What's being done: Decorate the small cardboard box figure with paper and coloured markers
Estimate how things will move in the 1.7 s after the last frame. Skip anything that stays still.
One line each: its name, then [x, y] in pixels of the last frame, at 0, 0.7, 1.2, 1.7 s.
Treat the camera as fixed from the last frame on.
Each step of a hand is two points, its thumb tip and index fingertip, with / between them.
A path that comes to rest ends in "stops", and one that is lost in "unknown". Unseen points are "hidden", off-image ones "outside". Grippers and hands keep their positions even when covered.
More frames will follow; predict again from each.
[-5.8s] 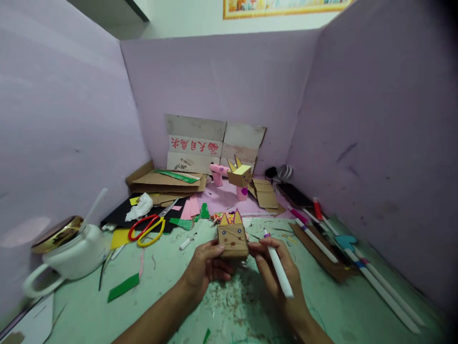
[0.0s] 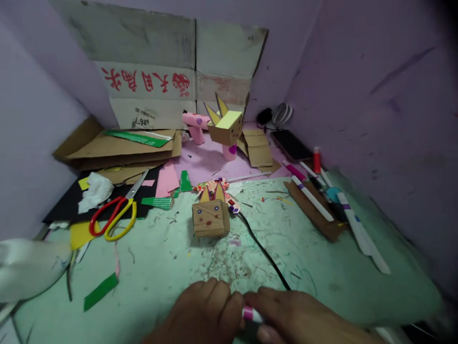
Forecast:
white marker with pink band: [256, 316] [264, 276] [245, 227] [240, 223]
left hand: [237, 304]/[236, 306] [164, 223]/[162, 219] [193, 209]/[200, 214] [202, 225]/[195, 208]
right hand: [253, 323]/[244, 341] [252, 269]/[254, 297] [241, 208]/[232, 215] [237, 207]/[230, 212]

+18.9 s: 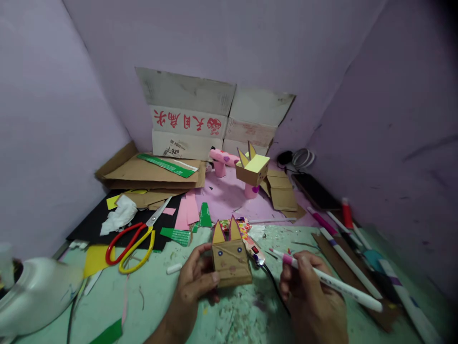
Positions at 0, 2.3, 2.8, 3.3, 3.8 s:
white marker with pink band: [326, 279] [107, 220] [109, 219] [104, 218] [105, 222]
left hand: [220, 273]/[213, 247] [146, 219]/[144, 214] [109, 258]/[113, 243] [127, 239]/[121, 241] unknown
right hand: [299, 255]/[292, 263] [101, 230]/[102, 214] [107, 222]/[107, 211] [99, 223]/[102, 212] [97, 227]/[103, 215]

